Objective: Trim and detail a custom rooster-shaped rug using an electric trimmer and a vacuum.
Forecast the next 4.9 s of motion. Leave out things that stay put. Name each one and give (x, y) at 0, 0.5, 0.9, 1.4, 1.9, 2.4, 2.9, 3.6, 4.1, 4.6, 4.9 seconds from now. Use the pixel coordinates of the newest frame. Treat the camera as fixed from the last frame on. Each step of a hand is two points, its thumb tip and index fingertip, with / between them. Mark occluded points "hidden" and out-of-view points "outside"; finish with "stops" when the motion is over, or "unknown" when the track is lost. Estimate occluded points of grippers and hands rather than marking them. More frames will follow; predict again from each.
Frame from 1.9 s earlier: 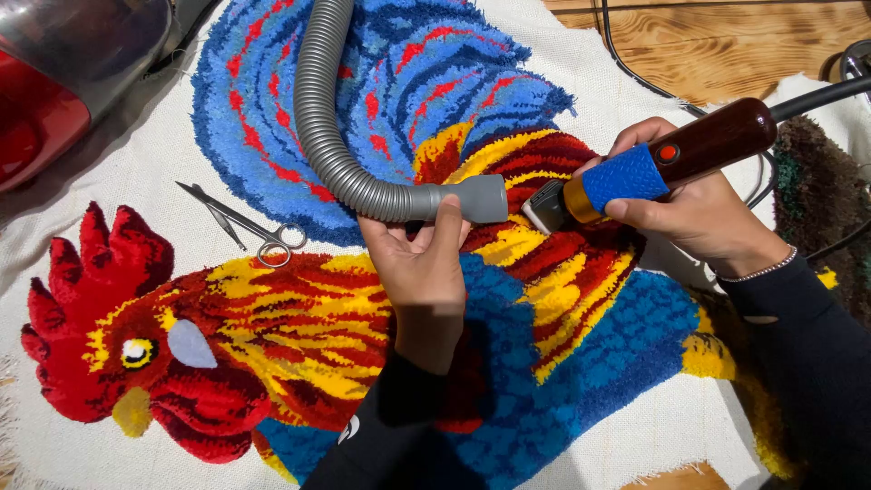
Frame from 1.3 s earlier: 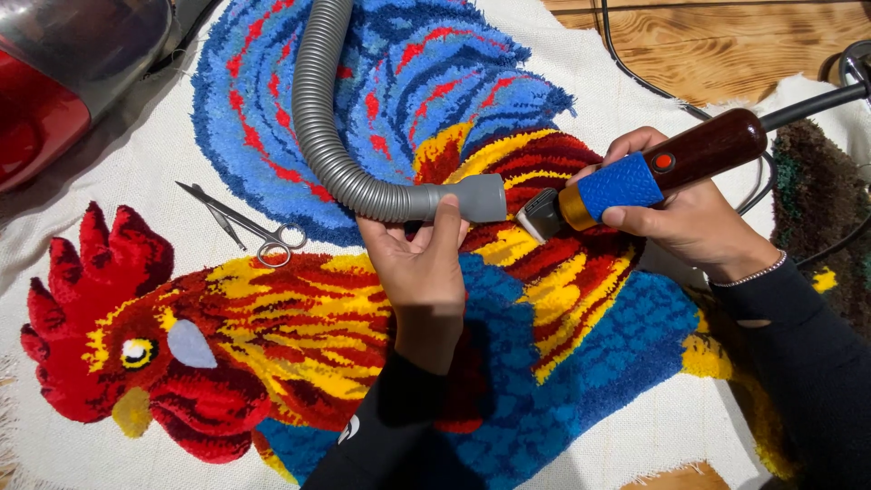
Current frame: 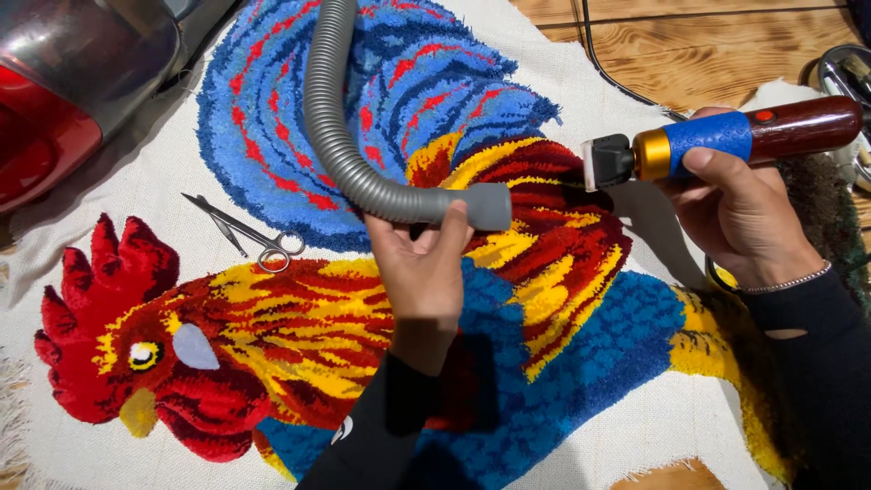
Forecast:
electric trimmer with blue grip: (721, 143) (728, 146) (736, 152) (742, 160) (740, 169) (724, 167) (715, 170) (717, 160) (717, 157) (706, 160) (712, 163)
grey vacuum hose with nozzle: (327, 129) (389, 103) (390, 57) (387, 23) (390, 9) (391, 6) (391, 0) outside stops
left hand: (456, 208)/(409, 183) (514, 219)/(477, 189) (530, 216)/(494, 182) (521, 183)/(489, 157) (532, 170)/(501, 147) (525, 161)/(489, 140) (522, 160)/(490, 141) (524, 158)/(493, 138) (522, 158)/(491, 137) (520, 158)/(486, 134) (518, 156)/(488, 141)
right hand: (689, 154)/(694, 125) (706, 142)/(702, 146) (721, 140)/(706, 150) (724, 150)/(706, 155) (704, 167)/(712, 157) (690, 168)/(692, 178) (667, 187)/(661, 173) (668, 177)/(670, 168) (670, 174)/(671, 163) (660, 178)/(665, 169) (666, 180)/(670, 173)

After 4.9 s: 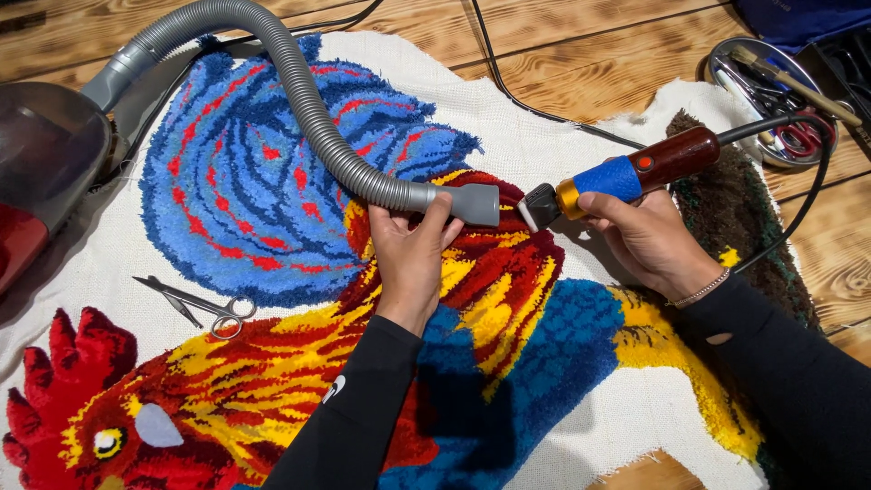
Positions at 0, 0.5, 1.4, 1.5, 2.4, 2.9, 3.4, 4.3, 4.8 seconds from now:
electric trimmer with blue grip: (622, 178) (620, 183) (621, 186) (619, 188) (620, 197) (613, 206) (615, 211) (612, 226) (605, 233)
left hand: (444, 197)/(416, 187) (443, 199)/(415, 186) (446, 213)/(417, 193) (444, 213)/(417, 194) (439, 210)/(412, 195) (434, 210)/(409, 195) (430, 207)/(401, 192) stops
right hand: (586, 199)/(589, 191) (580, 207)/(579, 186) (583, 209)/(580, 192) (581, 210)/(583, 190) (581, 216)/(590, 195) (571, 224)/(580, 205) (573, 225)/(591, 199) (565, 234)/(596, 211) (557, 241)/(589, 216)

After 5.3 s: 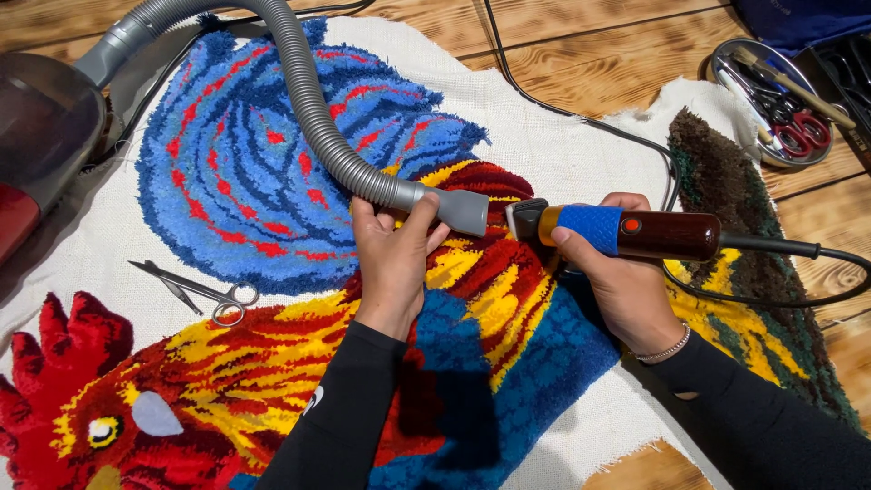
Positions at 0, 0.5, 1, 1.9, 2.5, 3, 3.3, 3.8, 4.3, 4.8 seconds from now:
electric trimmer with blue grip: (612, 230) (613, 229) (604, 228) (642, 186) (637, 185) (614, 193) (618, 185) (615, 189) (663, 162) (658, 167)
grey vacuum hose with nozzle: (297, 61) (295, 61) (294, 60) (313, 53) (321, 60) (322, 50) (323, 48) (338, 51) (339, 63) (335, 54)
left hand: (431, 196)/(399, 180) (429, 199)/(396, 177) (427, 199)/(392, 178) (476, 206)/(441, 186) (463, 199)/(431, 185) (463, 183)/(443, 175) (467, 174)/(453, 171) (473, 182)/(459, 175) (482, 203)/(452, 184) (475, 189)/(449, 168)
right hand: (559, 231)/(596, 211) (563, 232)/(595, 209) (554, 232)/(586, 209) (622, 170)/(609, 178) (639, 161)/(610, 179) (621, 168)/(593, 181) (628, 163)/(592, 172) (667, 146)/(603, 170) (723, 120)/(640, 149) (693, 126)/(637, 146)

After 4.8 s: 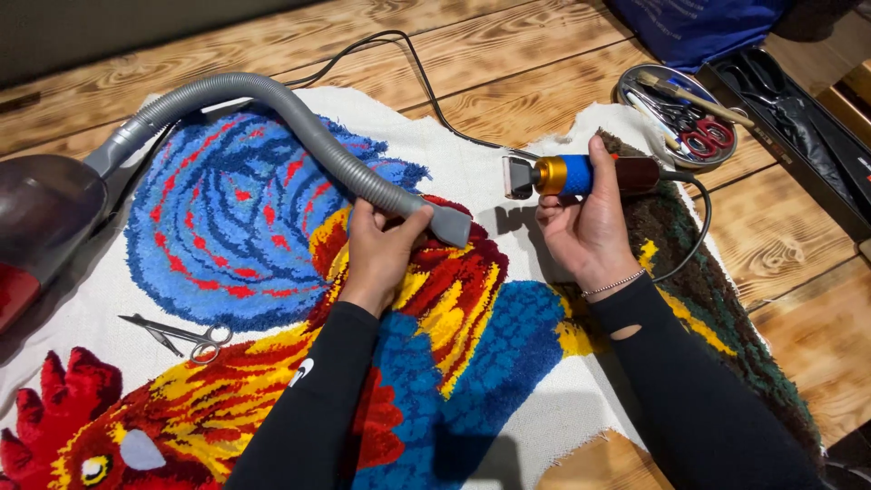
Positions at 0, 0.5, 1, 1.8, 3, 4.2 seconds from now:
electric trimmer with blue grip: (581, 176) (555, 182) (551, 182) (565, 181) (552, 180) (395, 232)
grey vacuum hose with nozzle: (293, 112) (274, 106) (283, 107) (242, 86) (219, 101) (169, 154)
left hand: (427, 211)/(404, 196) (425, 194)/(403, 180) (432, 215)/(411, 200) (378, 179)/(352, 163) (347, 207)/(322, 187) (305, 233)/(306, 226)
right hand: (600, 139)/(563, 160) (576, 149)/(547, 168) (571, 146)/(543, 169) (588, 142)/(555, 165) (587, 141)/(549, 169) (463, 184)/(427, 198)

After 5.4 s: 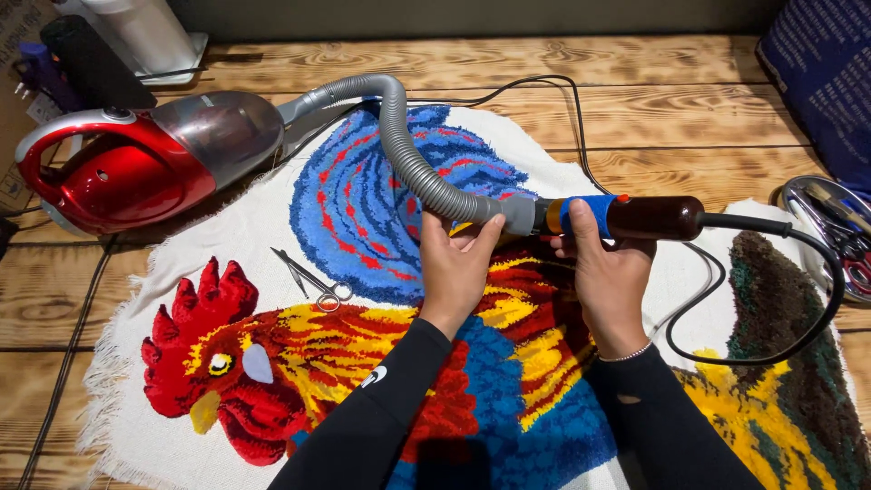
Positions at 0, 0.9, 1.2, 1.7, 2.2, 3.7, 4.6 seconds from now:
electric trimmer with blue grip: (610, 218) (666, 203) (675, 195) stops
red handheld vacuum: (152, 161) (152, 161) (167, 147) (187, 153) (272, 124) (297, 163) (367, 196)
grey vacuum hose with nozzle: (393, 122) (411, 100) (428, 97) (477, 42) outside (565, 21) (742, 61)
left hand: (498, 220)/(467, 194) (265, 133)/(245, 115) (144, 139)/(74, 105) (183, 152)/(106, 132) (266, 118)/(179, 102) (299, 167)/(225, 153) (375, 213)/(291, 176)
right hand: (579, 205)/(576, 209) (652, 211)/(691, 198) (487, 227)/(490, 206) (534, 181)/(538, 180) (487, 121)/(497, 108) (531, 181)/(525, 162) (633, 214)/(635, 193)

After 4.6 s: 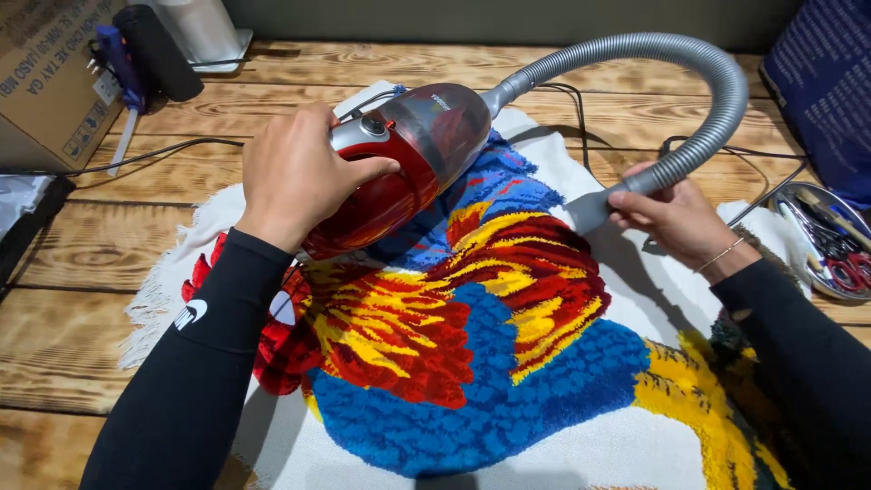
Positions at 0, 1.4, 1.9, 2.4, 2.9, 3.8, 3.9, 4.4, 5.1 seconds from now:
red handheld vacuum: (388, 166) (423, 175) (418, 174) (406, 177) (391, 179) (353, 190) (324, 180) (154, 193) (89, 217)
grey vacuum hose with nozzle: (708, 61) (681, 144) (651, 147) (643, 121) (656, 69) (633, 56) (599, 48) (385, 59) (297, 75)
left hand: (394, 171)/(328, 136) (417, 178)/(357, 138) (417, 177)/(361, 140) (408, 168)/(386, 128) (386, 159)/(380, 122) (351, 164)/(341, 133) (321, 157)/(307, 124) (142, 167)/(93, 134) (126, 199)/(61, 177)
right hand: (619, 195)/(622, 180) (539, 334)/(538, 307) (516, 349)/(510, 323) (498, 264)/(501, 253) (523, 205)/(529, 204) (661, 162)/(670, 154) (663, 143)/(659, 150) (501, 176)/(507, 156) (336, 245)/(341, 234)

